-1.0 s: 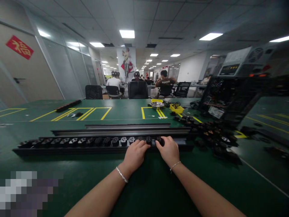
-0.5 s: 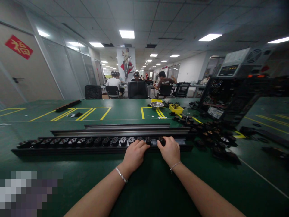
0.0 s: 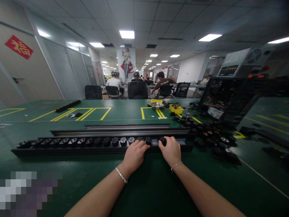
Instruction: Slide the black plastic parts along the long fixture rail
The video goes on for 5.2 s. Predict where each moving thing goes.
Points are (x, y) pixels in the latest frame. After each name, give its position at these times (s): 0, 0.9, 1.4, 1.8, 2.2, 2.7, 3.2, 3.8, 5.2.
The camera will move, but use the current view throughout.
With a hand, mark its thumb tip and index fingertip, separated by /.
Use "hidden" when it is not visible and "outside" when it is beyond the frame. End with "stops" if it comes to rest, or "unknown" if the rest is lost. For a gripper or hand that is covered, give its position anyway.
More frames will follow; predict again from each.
black plastic socket module: (163, 141) (165, 141) (167, 141) (168, 141) (169, 141) (171, 141) (172, 141) (174, 141) (178, 140)
right hand: (161, 141)/(163, 139) (163, 141)/(165, 139) (164, 141)/(166, 139) (165, 141)/(168, 139) (166, 141)/(168, 139) (168, 141)/(170, 139) (170, 140)/(172, 139) (171, 140)/(173, 139) (174, 140)/(177, 139)

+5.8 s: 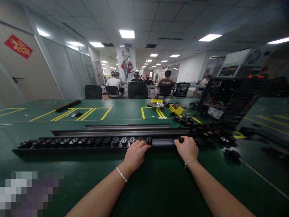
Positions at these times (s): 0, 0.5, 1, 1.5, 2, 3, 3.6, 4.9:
black plastic socket module: (181, 140) (183, 140) (185, 139) (187, 139) (189, 139) (193, 139) (198, 140) hidden
right hand: (178, 139)/(180, 138) (179, 139)/(182, 138) (181, 139)/(184, 138) (182, 139)/(186, 138) (184, 139)/(188, 138) (187, 139)/(192, 138) (192, 140)/(196, 139) (148, 141)/(150, 137)

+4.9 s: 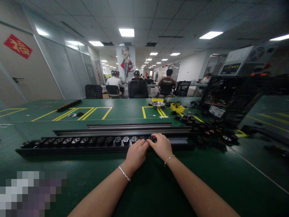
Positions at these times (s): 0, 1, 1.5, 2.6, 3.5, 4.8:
black plastic socket module: (153, 139) (155, 139) (155, 139) (159, 138) (163, 138) (168, 137)
right hand: (149, 140)/(151, 136) (153, 140)/(155, 140) (153, 139)/(155, 140) (157, 139)/(159, 139) (161, 138)/(163, 139) (165, 138)/(168, 138)

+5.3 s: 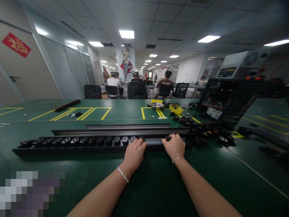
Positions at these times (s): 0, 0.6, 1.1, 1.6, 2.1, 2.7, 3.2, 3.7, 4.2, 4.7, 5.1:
black plastic socket module: (168, 138) (170, 138) (170, 139) (172, 139) (176, 138) (180, 139) (183, 138) (184, 138) (186, 138) (187, 138) (188, 138)
right hand: (166, 139)/(168, 139) (167, 139)/(170, 139) (167, 140)/(170, 141) (169, 139)/(172, 140) (173, 138)/(177, 139) (176, 139)/(179, 139) (178, 138)/(182, 138) (179, 138)/(183, 138) (180, 138)/(184, 138) stops

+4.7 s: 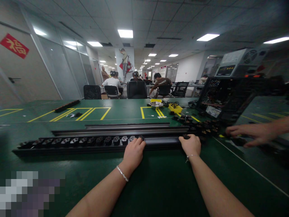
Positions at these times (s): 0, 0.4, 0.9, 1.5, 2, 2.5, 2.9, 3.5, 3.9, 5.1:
black plastic socket module: (186, 137) (187, 137) (190, 137) (196, 137) (198, 138) (198, 140) (200, 143) stops
left hand: (141, 147)/(144, 146) (141, 148)/(144, 146) (141, 147)/(145, 146) (142, 147)/(144, 146) (141, 147)/(142, 146) (141, 144)/(138, 147) (139, 144)/(137, 148) (139, 143)/(137, 148) (140, 143)/(137, 148) (137, 149)/(140, 148)
right hand: (181, 137)/(186, 137) (181, 137)/(186, 136) (185, 137)/(189, 136) (190, 137)/(195, 137) (195, 140)/(198, 137) (197, 140)/(202, 138) (155, 137)/(154, 135) (141, 140)/(143, 138) (141, 140)/(144, 138) (144, 140)/(145, 139)

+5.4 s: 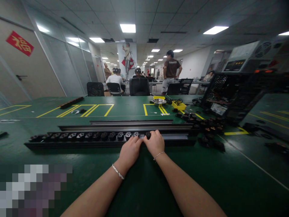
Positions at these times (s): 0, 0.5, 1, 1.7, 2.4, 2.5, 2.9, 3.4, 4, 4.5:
black plastic socket module: (148, 135) (154, 134) (156, 135) (159, 135) (161, 135) (161, 135) (164, 135) (167, 135) (170, 134) (172, 134)
right hand: (147, 136)/(149, 135) (152, 135)/(155, 135) (153, 136)/(155, 135) (156, 136)/(158, 136) (159, 135)/(160, 136) (159, 135)/(161, 136) (162, 135)/(164, 136) (165, 135)/(167, 135) (168, 135)/(169, 135) (169, 135)/(171, 135)

